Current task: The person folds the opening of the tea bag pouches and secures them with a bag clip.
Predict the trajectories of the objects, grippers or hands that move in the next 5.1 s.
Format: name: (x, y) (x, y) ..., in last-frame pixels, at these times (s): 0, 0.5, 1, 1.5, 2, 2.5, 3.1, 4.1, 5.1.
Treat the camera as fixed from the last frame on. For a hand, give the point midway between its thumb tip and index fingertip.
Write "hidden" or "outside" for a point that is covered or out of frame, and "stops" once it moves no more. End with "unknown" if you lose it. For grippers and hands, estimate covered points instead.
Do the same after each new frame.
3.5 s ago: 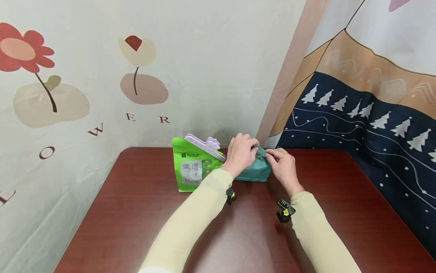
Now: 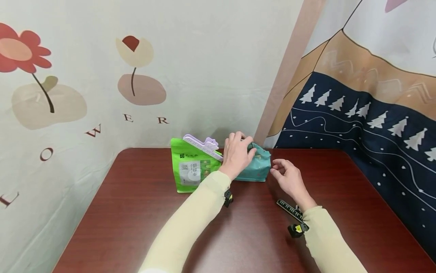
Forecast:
black and white piano-key bag clip: (292, 210) (292, 210) (292, 210) (292, 210) (292, 210) (292, 213) (289, 212) (287, 201) (289, 186)
right hand: (268, 166) (271, 177) (275, 186) (279, 193) (285, 202) (291, 208) (298, 212) (297, 205) (294, 191)

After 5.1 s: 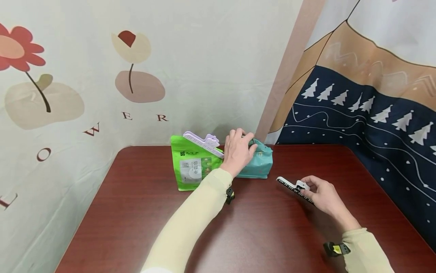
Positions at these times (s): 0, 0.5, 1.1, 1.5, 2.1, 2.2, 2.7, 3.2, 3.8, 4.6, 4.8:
black and white piano-key bag clip: (298, 190) (296, 184) (295, 177) (293, 172) (291, 165) (291, 165) (290, 162) (289, 160) (289, 159) stops
right hand: (296, 188) (295, 181) (294, 173) (293, 169) (292, 163) (292, 162) (291, 160) (291, 158) stops

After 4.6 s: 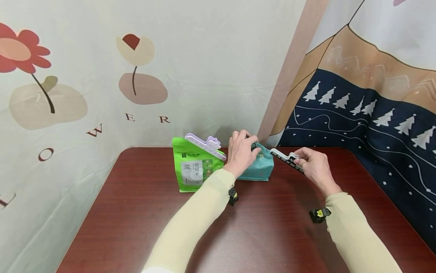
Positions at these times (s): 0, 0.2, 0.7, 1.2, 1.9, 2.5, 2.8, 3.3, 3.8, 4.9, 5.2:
black and white piano-key bag clip: (289, 160) (288, 159) (286, 159) (285, 158) (282, 157) (277, 155) (277, 154) (276, 153) (276, 153) (273, 152) (271, 151)
left hand: (254, 146) (254, 146) (254, 146) (254, 145) (254, 145) (253, 145) (252, 144) (251, 141) (251, 142) (249, 141) (246, 142)
right hand: (290, 158) (290, 158) (289, 157) (287, 157) (283, 155) (280, 153) (279, 153) (279, 152) (278, 152) (275, 149) (274, 148)

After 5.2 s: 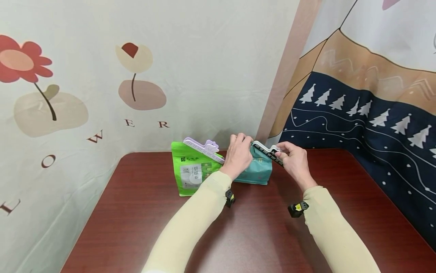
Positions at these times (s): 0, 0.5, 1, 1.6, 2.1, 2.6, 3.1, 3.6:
black and white piano-key bag clip: (269, 153) (269, 153) (268, 153) (263, 151) (262, 149) stops
right hand: (271, 150) (271, 150) (270, 150) (265, 149) (265, 147) stops

